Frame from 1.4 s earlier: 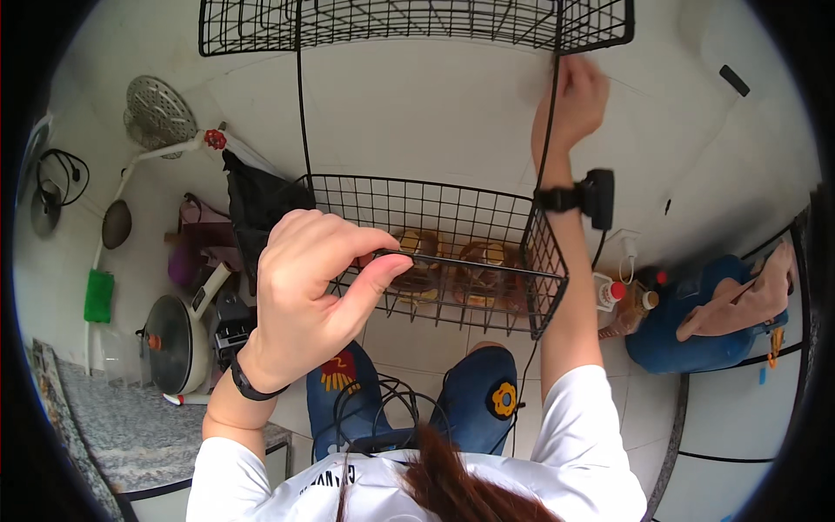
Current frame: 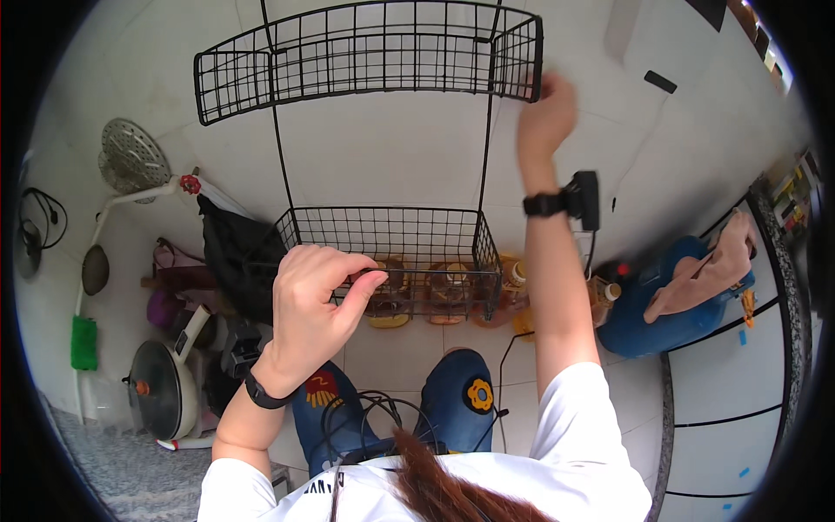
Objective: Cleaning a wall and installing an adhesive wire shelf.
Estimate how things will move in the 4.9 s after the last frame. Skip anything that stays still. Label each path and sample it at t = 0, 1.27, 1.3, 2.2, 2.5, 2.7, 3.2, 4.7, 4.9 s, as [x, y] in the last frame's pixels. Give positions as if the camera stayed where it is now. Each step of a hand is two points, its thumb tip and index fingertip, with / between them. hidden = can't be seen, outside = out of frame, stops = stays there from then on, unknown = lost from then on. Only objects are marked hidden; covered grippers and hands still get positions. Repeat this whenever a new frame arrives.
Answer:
black two-tier wire shelf: [386, 224] [386, 228] [384, 228] [391, 227] [395, 226] [395, 229] [396, 221] [390, 171] [390, 171]
crumpled white cleaning wipe: hidden [482, 96] [469, 100] [409, 208] [429, 148] [421, 239] [439, 183] [517, 166] [614, 114]
left hand: [379, 275]/[368, 271] [376, 274]/[366, 268] [376, 273]/[366, 267] [366, 271]/[362, 265] [367, 270]/[362, 264] [361, 273]/[359, 265] [366, 268]/[361, 260] [248, 353]/[239, 338] [247, 358]/[241, 345]
right hand: [538, 74]/[547, 77] [490, 97]/[490, 96] [490, 95]/[490, 93] [423, 194]/[421, 191] [423, 175]/[420, 168] [406, 212]/[404, 201] [445, 181]/[444, 179] [530, 165]/[533, 168] [592, 125]/[595, 125]

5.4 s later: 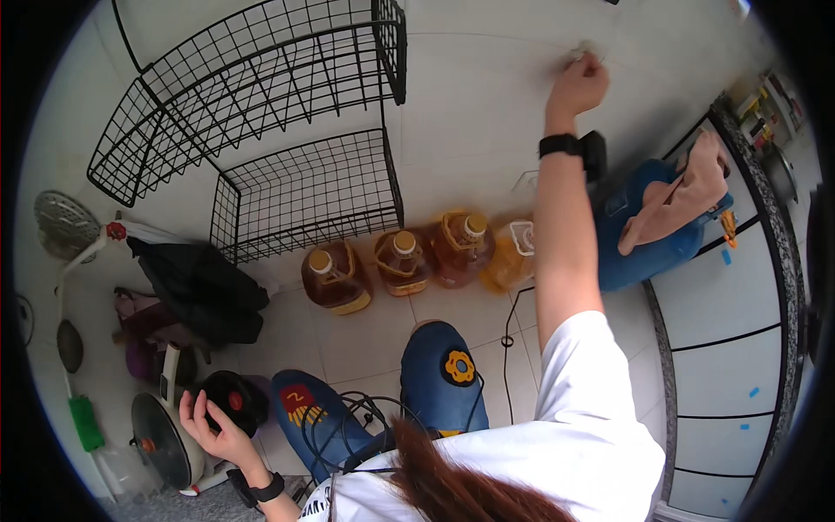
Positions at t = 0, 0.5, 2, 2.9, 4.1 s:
crumpled white cleaning wipe: [582, 51] [542, 49] [514, 30] [567, 13] [564, 101]
right hand: [577, 62]/[572, 64] [556, 52]/[561, 59] [535, 34]/[537, 33] [551, 15]/[553, 17] [556, 105]/[557, 106]

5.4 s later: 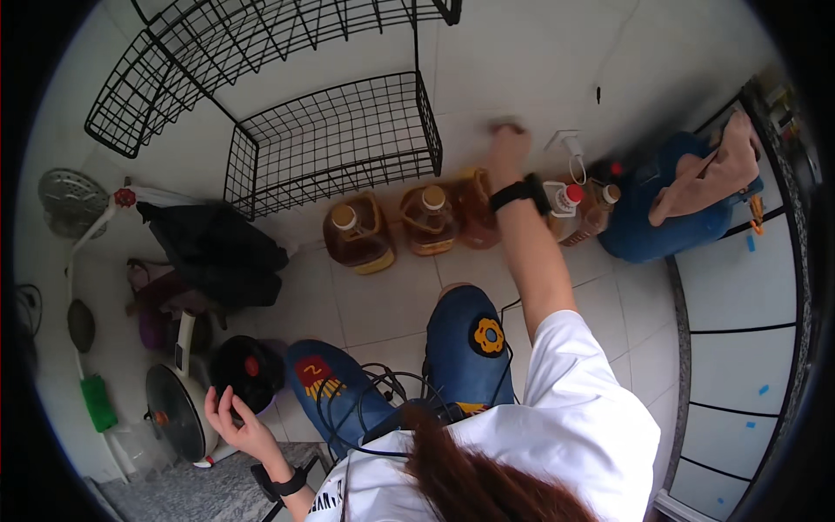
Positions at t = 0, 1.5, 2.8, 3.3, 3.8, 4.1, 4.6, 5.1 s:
crumpled white cleaning wipe: [505, 124] [466, 71] [440, 126] [424, 133] [269, 175] [229, 199] [249, 140] [249, 120]
left hand: [231, 399]/[226, 390] [341, 161]/[332, 160] [335, 157]/[327, 155] [272, 187]/[187, 173] [296, 191]/[243, 158] [291, 191]/[280, 180] [293, 187]/[266, 169] [292, 185]/[267, 169]
right hand: [505, 124]/[507, 123] [481, 70]/[463, 70] [436, 135]/[437, 121] [429, 140]/[424, 127] [267, 177]/[266, 172] [238, 197]/[226, 190] [255, 139]/[247, 135] [243, 118]/[248, 103]

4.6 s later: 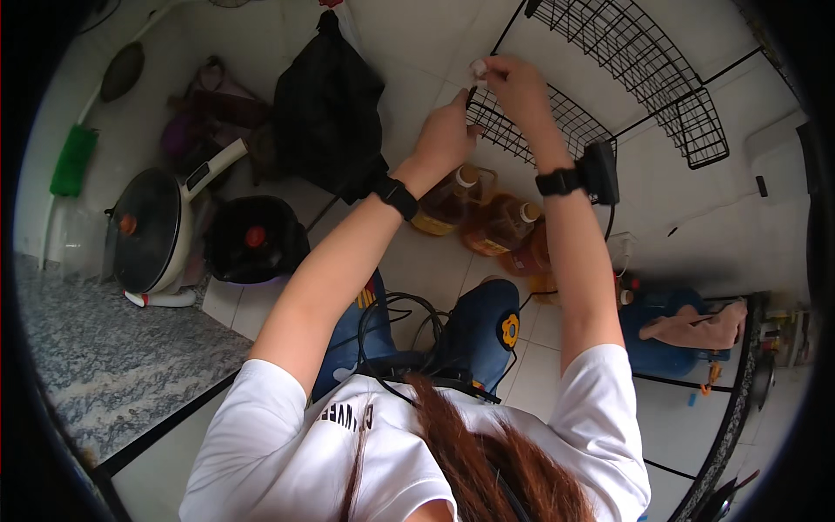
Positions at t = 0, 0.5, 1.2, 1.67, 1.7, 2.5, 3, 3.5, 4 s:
crumpled white cleaning wipe: [479, 69] [482, 56] [568, 99] [523, 91] [511, 83] [480, 70] [477, 78] [474, 88] [499, 91]
right hand: [486, 74]/[479, 64] [484, 51]/[490, 44] [574, 101]/[571, 95] [525, 93]/[528, 89] [512, 87]/[515, 83] [473, 77]/[483, 78] [471, 92]/[478, 90] [474, 92]/[477, 94] [500, 94]/[507, 93]

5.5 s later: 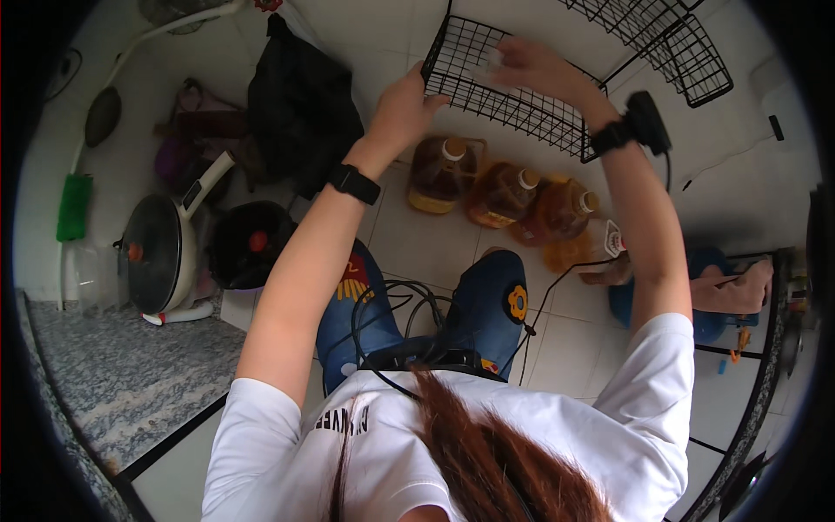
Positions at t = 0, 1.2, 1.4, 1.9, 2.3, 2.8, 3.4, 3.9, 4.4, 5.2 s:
crumpled white cleaning wipe: [488, 64] [561, 103] [628, 94] [587, 102] [558, 109] [542, 113] [528, 125] [550, 149] [554, 170] [602, 156]
left hand: [444, 99]/[432, 73] [423, 98]/[419, 62] [494, 107]/[498, 43] [512, 123]/[516, 93] [509, 125]/[503, 98] stops
right hand: [495, 73]/[498, 64] [573, 124]/[581, 118] [627, 100]/[623, 96] [576, 138]/[570, 139] [571, 107]/[563, 99] [556, 115]/[550, 105] [548, 128]/[544, 114] [557, 148]/[552, 133] [569, 165]/[563, 154] [598, 162]/[600, 154]

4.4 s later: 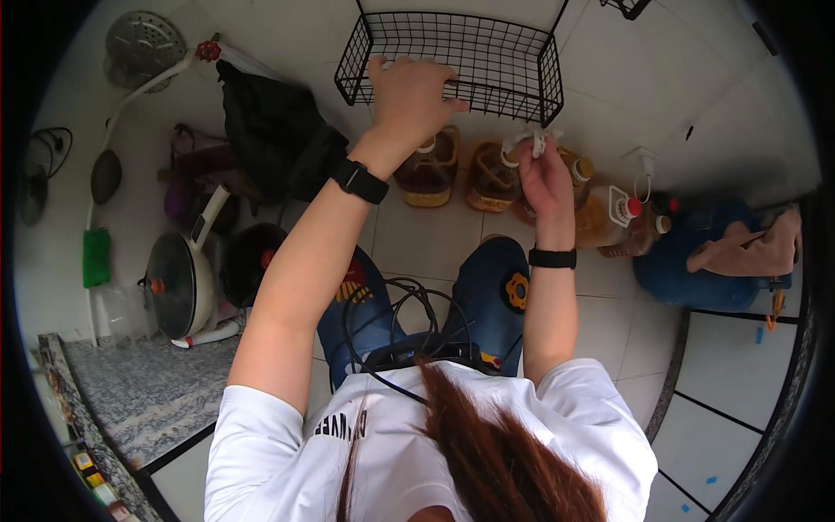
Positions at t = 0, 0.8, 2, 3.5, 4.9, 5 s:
crumpled white cleaning wipe: [535, 141] [574, 114] hidden [526, 72] [502, 43] [491, 28]
left hand: [462, 105]/[447, 79] [463, 100]/[451, 79] [464, 93]/[463, 85] [472, 104]/[462, 82] [490, 65]/[461, 13] [512, 52]/[497, 19]
right hand: [550, 132]/[541, 122] [569, 122]/[572, 112] [536, 63]/[540, 62] [515, 71]/[524, 76] [514, 29]/[505, 31] [513, 29]/[497, 31]

